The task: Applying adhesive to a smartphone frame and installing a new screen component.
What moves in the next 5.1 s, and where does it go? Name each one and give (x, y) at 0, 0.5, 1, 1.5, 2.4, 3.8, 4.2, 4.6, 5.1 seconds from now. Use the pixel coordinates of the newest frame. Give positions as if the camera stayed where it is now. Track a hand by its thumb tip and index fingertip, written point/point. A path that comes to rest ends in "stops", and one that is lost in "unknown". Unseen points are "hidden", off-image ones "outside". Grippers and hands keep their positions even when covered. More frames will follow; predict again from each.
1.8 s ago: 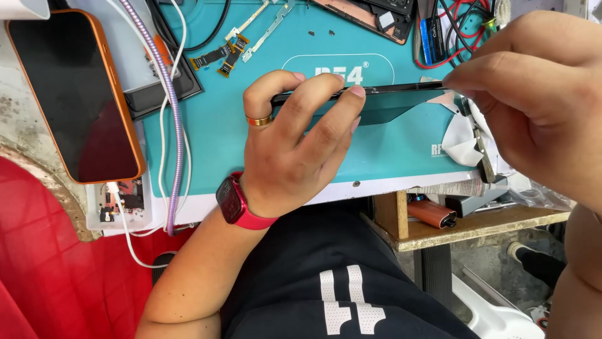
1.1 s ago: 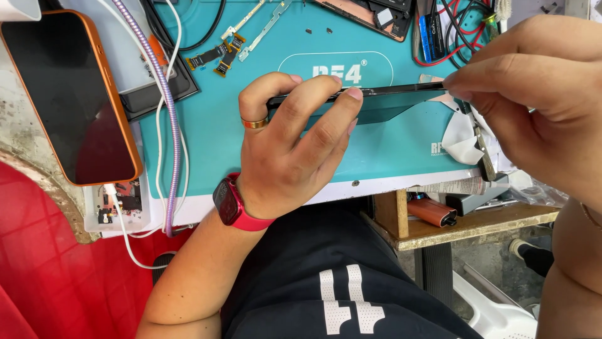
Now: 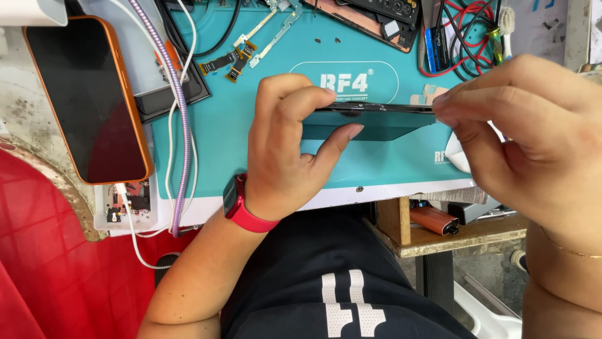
black foldable smartphone: (362, 115) (358, 129) (355, 150) (350, 154) (354, 175) (353, 147) (354, 138) stops
left hand: (354, 122)/(327, 95) (351, 130)/(323, 114) (323, 162)/(326, 163) (322, 173)/(325, 175) (319, 198)/(323, 199) (342, 172)/(314, 150) (336, 130)/(346, 126) (334, 130)/(347, 129) (329, 129)/(345, 129)
right hand: (455, 99)/(441, 106) (448, 121)/(429, 126) (426, 198)/(409, 175) (421, 199)/(404, 178) (401, 224)/(410, 233) (428, 208)/(404, 168) (420, 166)/(413, 153) (428, 151)/(405, 150) (428, 152)/(404, 151)

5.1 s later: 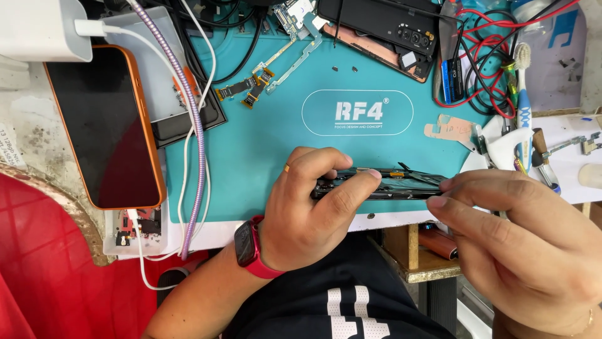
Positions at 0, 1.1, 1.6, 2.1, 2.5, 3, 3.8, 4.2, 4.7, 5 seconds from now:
black foldable smartphone: (383, 185) (382, 188) (377, 196) (375, 196) (371, 217) (366, 227) (372, 197) stops
thin translucent pry card: hidden hidden hidden (410, 232) (403, 276) hidden hidden hidden (402, 230) (406, 226)
left hand: (353, 169)/(373, 175) (362, 183)/(378, 182) (363, 200)/(376, 203) (363, 202)/(375, 203) (342, 230)/(349, 229) (350, 233)/(337, 222) (349, 207)/(351, 207) (347, 205)/(351, 212) (345, 207)/(349, 213) (331, 236)/(331, 206)
right hand: (460, 206)/(436, 203) (434, 232)/(421, 216) (440, 260)/(417, 235) (419, 266)/(410, 236) (418, 294)/(409, 275) (417, 302)/(396, 287) (430, 254)/(409, 226) (433, 269)/(408, 235) (427, 266)/(406, 236) (433, 261)/(411, 231)

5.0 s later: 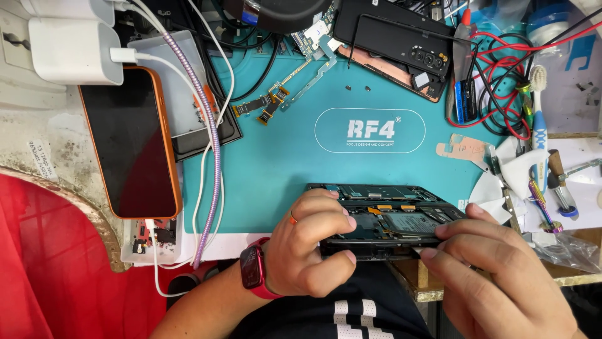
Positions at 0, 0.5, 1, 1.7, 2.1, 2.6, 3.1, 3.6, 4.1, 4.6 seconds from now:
black foldable smartphone: (386, 221) (394, 218) (388, 206) (385, 155) (387, 167) (362, 172) (352, 171) stops
translucent squeeze bottle: outside outside outside outside outside outside outside outside outside (522, 245)
thin translucent pry card: (419, 251) (594, 193) hidden hidden hidden hidden hidden hidden hidden hidden
left hand: (343, 255)/(344, 226) (353, 231)/(359, 241) (359, 223)/(365, 219) (342, 208)/(342, 177) (353, 285)/(348, 223) (367, 332)/(342, 259) (357, 327)/(342, 254) outside/(332, 274) (326, 273)/(317, 230) (336, 251)/(324, 219)
right hand: (446, 289)/(424, 257) outside (494, 226)/(501, 216) (439, 192)/(455, 166) (456, 164)/(462, 168) (388, 127)/(376, 110) (414, 138)/(402, 115) outside outside (514, 265)/(544, 249)

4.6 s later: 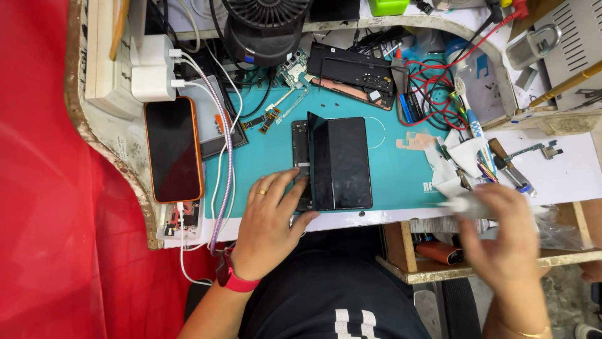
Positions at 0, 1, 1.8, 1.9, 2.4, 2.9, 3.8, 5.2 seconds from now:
translucent squeeze bottle: (473, 204) (425, 199) (422, 199) (423, 199) (394, 256) (383, 248) (381, 248) (385, 263)
right hand: (463, 215)/(478, 193) (440, 205)/(421, 191) (441, 204)/(423, 190) (444, 202)/(423, 190) (397, 258)/(387, 235) (386, 247)/(374, 232) (385, 247)/(372, 231) (386, 266)/(376, 244)

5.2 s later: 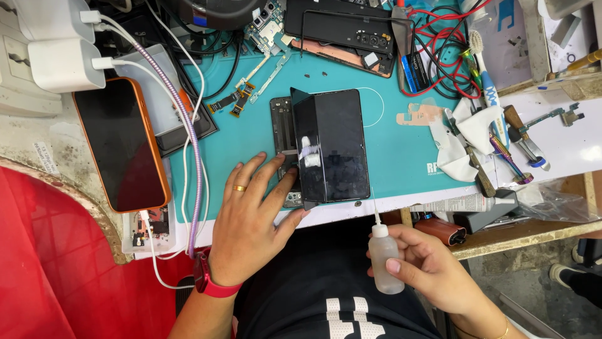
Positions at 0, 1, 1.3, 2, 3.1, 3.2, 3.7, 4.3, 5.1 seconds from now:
translucent squeeze bottle: (386, 262) (383, 259) (383, 259) (556, 179) outside stops
pink plastic strip: (424, 114) (424, 114) (424, 114) (424, 114) (411, 123) (420, 112) (452, 149) (394, 257) (389, 264)
left hand: (307, 209)/(293, 174) (307, 209)/(293, 174) (307, 210)/(294, 174) (307, 210)/(294, 176) (298, 218)/(290, 187) (294, 214)/(287, 185) (314, 265)/(310, 245) (376, 255)/(354, 262) (382, 269)/(382, 272)
right hand: (387, 264)/(374, 237) (386, 259)/(371, 238) (386, 260)/(371, 237) (530, 185)/(586, 178) (420, 124)/(428, 122) (429, 119)/(422, 103) (466, 146)/(472, 151) (422, 266)/(416, 224) (395, 258)/(394, 261)

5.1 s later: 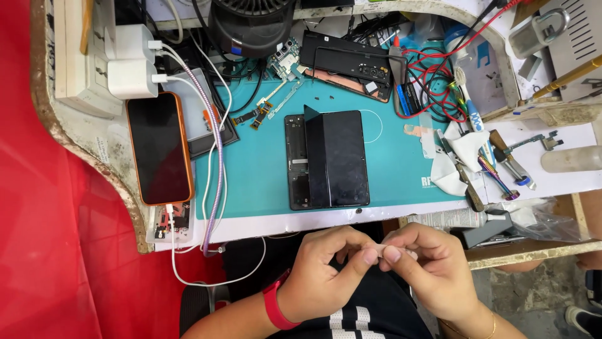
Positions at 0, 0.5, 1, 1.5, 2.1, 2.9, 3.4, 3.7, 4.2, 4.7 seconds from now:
pink plastic strip: (382, 250) (385, 246) (373, 247) (371, 245) (371, 244) (369, 242) (384, 235) (363, 230) (364, 239) (366, 242)
left hand: (375, 250)/(375, 255) (350, 237)/(356, 242) (367, 245)/(368, 258) (371, 245)/(367, 256) (360, 238)/(371, 245) (367, 239)/(363, 250) (352, 233)/(330, 255) (371, 240)/(365, 234) (360, 234)/(364, 245) (360, 236)/(359, 248)
right hand: (388, 251)/(387, 254) (397, 252)/(396, 246) (377, 254)/(374, 250) (372, 252)/(372, 254) (377, 250)/(378, 253) (372, 249)/(367, 251) (387, 238)/(384, 244) (371, 243)/(369, 230) (371, 251)/(373, 249) (373, 256)/(378, 257)

